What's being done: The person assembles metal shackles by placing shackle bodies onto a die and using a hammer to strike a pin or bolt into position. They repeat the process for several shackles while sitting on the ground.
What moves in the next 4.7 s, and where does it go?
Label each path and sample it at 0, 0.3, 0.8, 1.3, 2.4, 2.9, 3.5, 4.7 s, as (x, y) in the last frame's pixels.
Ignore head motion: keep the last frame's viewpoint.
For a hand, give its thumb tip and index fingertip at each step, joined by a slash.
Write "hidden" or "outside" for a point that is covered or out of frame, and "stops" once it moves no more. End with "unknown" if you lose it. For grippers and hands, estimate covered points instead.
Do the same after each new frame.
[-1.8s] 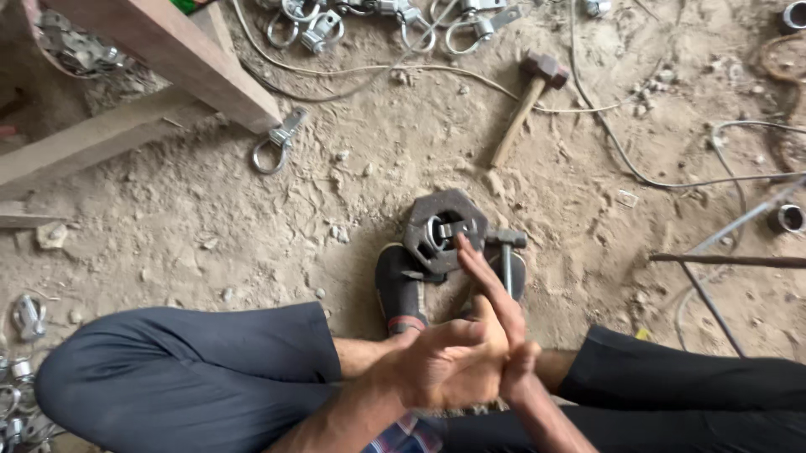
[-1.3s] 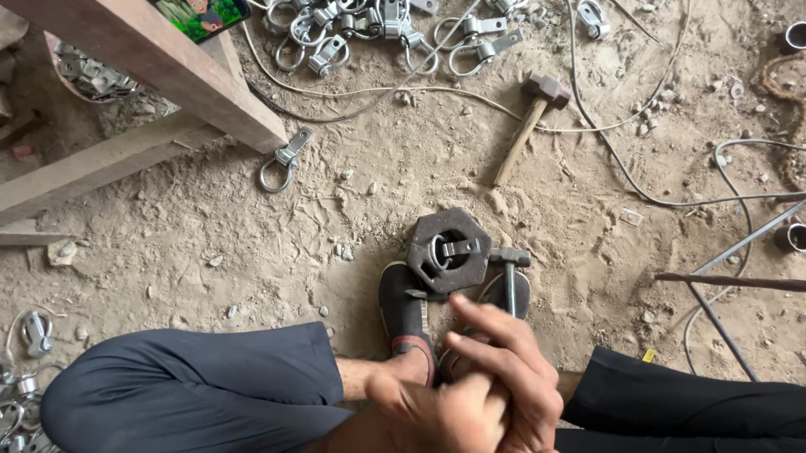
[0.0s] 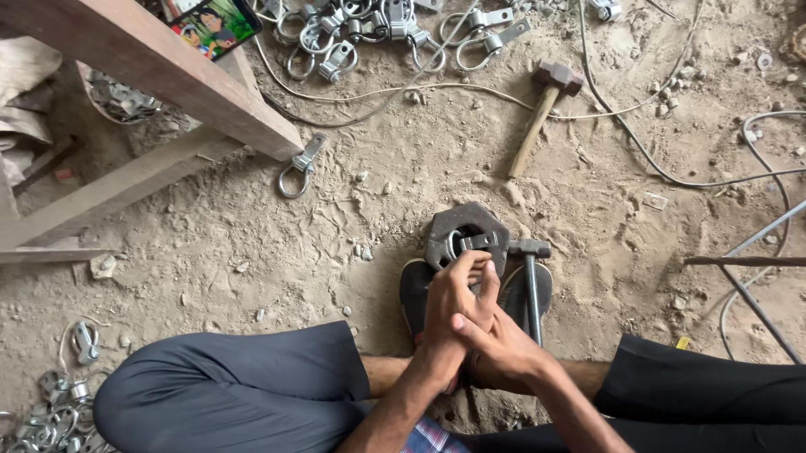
silver shackle with flat strap: (469, 243) (469, 243) (469, 243) (469, 243) (458, 244) (455, 251) (463, 249) (452, 255)
left hand: (492, 263)/(486, 260) (464, 258)/(480, 239) (422, 261)/(423, 224) (456, 260)/(429, 236) (421, 222)/(437, 225) (432, 230)/(442, 228) (447, 227)/(458, 238) (452, 232)/(437, 236)
right hand: (453, 322)/(454, 295) (462, 307)/(460, 313) (510, 278)/(484, 265) (490, 254)/(500, 232) (472, 257)/(471, 238) (468, 257)/(470, 251) (470, 252)/(476, 247) (453, 279)/(463, 246)

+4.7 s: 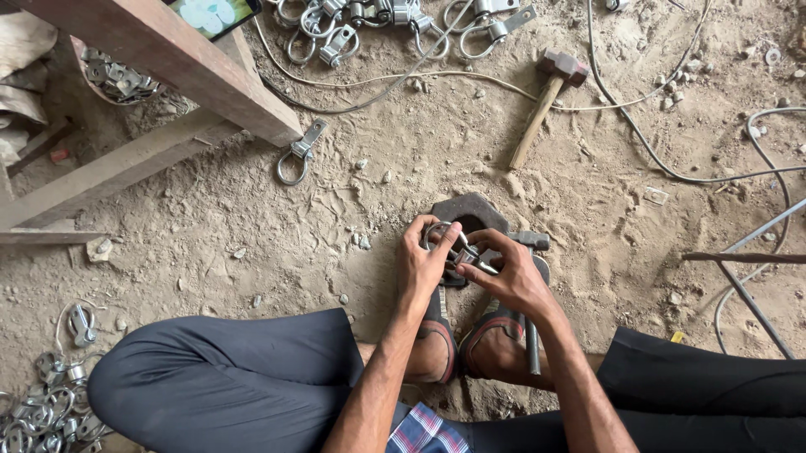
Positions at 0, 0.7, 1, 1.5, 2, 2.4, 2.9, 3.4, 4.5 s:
silver shackle with flat strap: (458, 248) (463, 244) (469, 234) (467, 235) (459, 249) (456, 249) (464, 246) stops
left hand: (458, 224)/(443, 228) (429, 217)/(445, 215) (433, 221)/(446, 216) (431, 216)/(446, 225) (437, 221)/(436, 241) (453, 231)/(444, 231) (426, 225)/(440, 224) (439, 229)/(450, 226) (430, 228)/(446, 224)
right hand: (458, 271)/(468, 238) (462, 263)/(472, 237) (471, 251)/(483, 229) (470, 256)/(481, 231) (456, 271)/(466, 236) (458, 269)/(466, 237) (462, 265)/(472, 235) (464, 259)/(479, 233) (469, 260)/(480, 231)

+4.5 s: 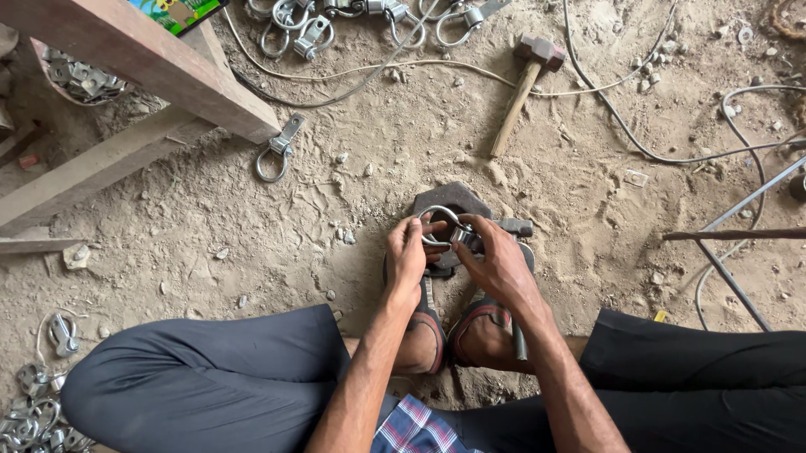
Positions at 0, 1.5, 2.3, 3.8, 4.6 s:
silver shackle with flat strap: (451, 232) (447, 248) (441, 229) (441, 222) (450, 224)
left hand: (414, 219)/(430, 215) (429, 232)/(427, 235) (407, 221)/(419, 226) (411, 240)/(399, 237) (413, 261)/(411, 257)
right hand: (453, 250)/(463, 220) (454, 268)/(444, 234) (446, 254)/(450, 217) (453, 238)/(459, 210) (469, 250)/(470, 233)

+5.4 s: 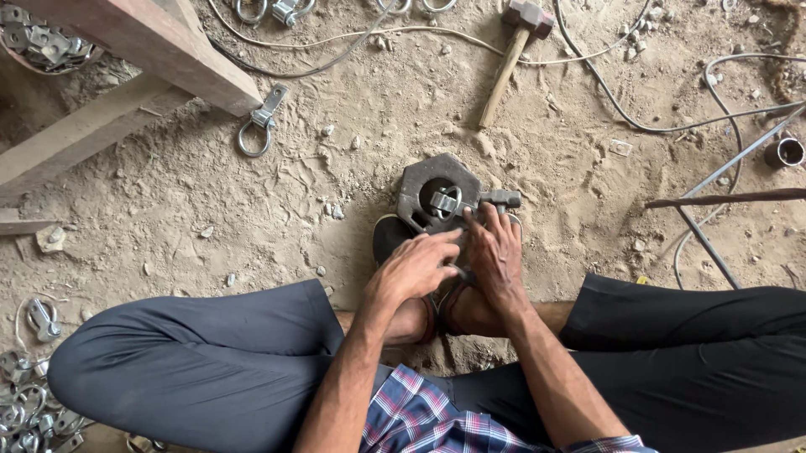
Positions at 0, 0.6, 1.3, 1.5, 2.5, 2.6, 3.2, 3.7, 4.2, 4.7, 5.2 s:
silver shackle with flat strap: (448, 203) (439, 189) (437, 192) (437, 189) (443, 189) (443, 190) (440, 193) (446, 188) (438, 197) (441, 198) (448, 192)
short steel punch with blue band: (420, 227) (417, 211) (416, 209) (408, 202) (391, 180) (394, 176) (389, 193) (415, 192) (417, 195) (393, 195) (425, 178)
left hand: (455, 276)/(450, 263) (407, 208)/(401, 213) (404, 197)/(399, 208) (390, 193)/(386, 195) (402, 186)/(397, 178) (402, 180)/(399, 172) (402, 189)/(400, 182) (426, 188)/(421, 183) (431, 195)/(425, 188) (408, 198)/(397, 188) (441, 181)/(440, 171)
right hand: (473, 231)/(468, 208) (472, 227)/(465, 212) (461, 222)/(467, 215) (462, 222)/(467, 213) (468, 220)/(477, 214) (468, 221)/(477, 215) (453, 232)/(466, 225) (431, 258)/(430, 232) (412, 269)/(406, 241) (466, 215)/(465, 200) (473, 204)/(475, 184)

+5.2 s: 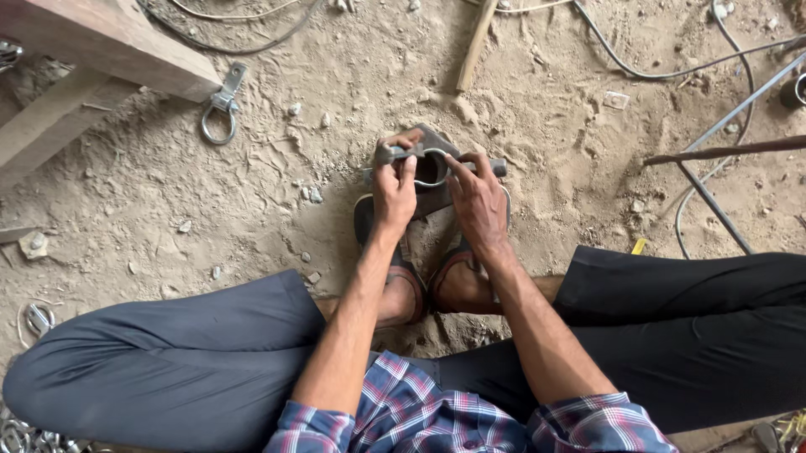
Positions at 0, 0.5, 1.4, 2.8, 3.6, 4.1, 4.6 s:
short steel punch with blue band: (397, 154) (410, 149) (390, 162) (312, 162) (373, 187) (346, 169) (347, 167)
left hand: (414, 156)/(411, 145) (424, 155)/(424, 145) (397, 159)/(397, 151) (324, 166)/(329, 158) (382, 184)/(363, 168) (360, 172)/(354, 162) (369, 172)/(352, 156)
right hand: (449, 179)/(450, 157) (448, 178)/(450, 159) (454, 219)/(453, 206) (455, 187)/(441, 172) (459, 189)/(449, 163) (451, 183)/(451, 165) (422, 217)/(441, 210)

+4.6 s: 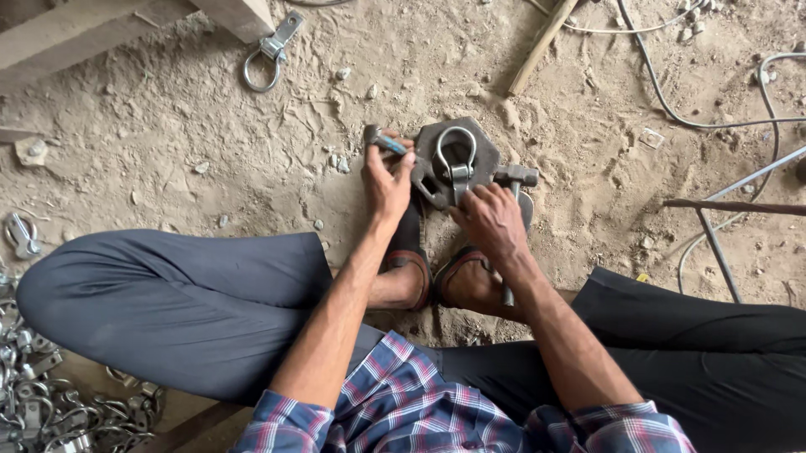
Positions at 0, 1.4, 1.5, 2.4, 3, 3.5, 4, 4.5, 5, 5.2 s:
silver shackle with flat strap: (458, 166) (446, 155) (447, 159) (450, 162) (451, 164) (453, 160) (454, 170) (450, 160) stops
short steel punch with blue band: (388, 143) (419, 131) (421, 126) (430, 127) (436, 126) (442, 122) (443, 127) (418, 122) (427, 126) (429, 126)
small metal-handled hammer: (515, 193) (515, 193) (515, 193) (515, 193) (517, 210) (509, 173) (465, 144) (548, 186) (555, 180) (552, 179)
left hand: (408, 153)/(395, 133) (434, 135)/(431, 122) (435, 131)/(434, 120) (442, 131)/(443, 123) (447, 133)/(450, 122) (446, 131)/(443, 114) (449, 135)/(445, 119) (435, 128)/(432, 117) (441, 131)/(439, 120) (442, 132)/(440, 120)
right hand: (449, 209)/(468, 206) (422, 204)/(465, 142) (422, 205)/(466, 143) (487, 178)/(534, 141) (499, 226)/(521, 210) (507, 191)/(501, 207) (461, 175)/(466, 179) (541, 206)/(522, 224) (541, 203)/(520, 218) (538, 202)/(518, 218)

